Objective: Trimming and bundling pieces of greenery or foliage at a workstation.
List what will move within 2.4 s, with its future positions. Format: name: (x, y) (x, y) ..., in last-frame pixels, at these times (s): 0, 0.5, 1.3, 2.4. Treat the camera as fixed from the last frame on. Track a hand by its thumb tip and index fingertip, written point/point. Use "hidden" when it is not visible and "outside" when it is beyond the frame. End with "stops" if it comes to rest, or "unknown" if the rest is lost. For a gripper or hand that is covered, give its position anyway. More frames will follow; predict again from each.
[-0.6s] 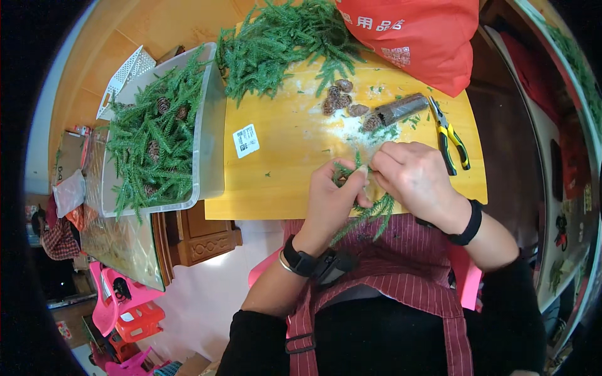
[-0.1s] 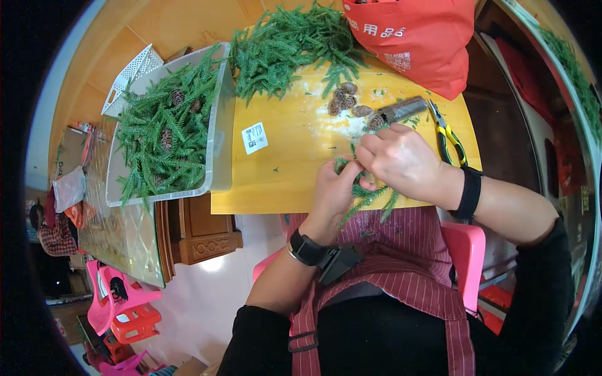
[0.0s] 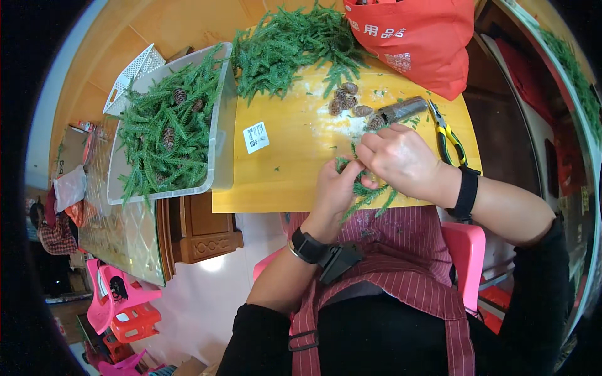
green artificial pine sprig: (369, 193) (378, 187) (385, 183) (400, 183)
left hand: (363, 159)/(366, 164) (369, 159)/(366, 164) (365, 162)/(363, 139) (376, 189)/(383, 168)
right hand: (372, 171)/(375, 158) (393, 173)/(386, 152) (404, 170)/(393, 145) (409, 173)/(401, 156)

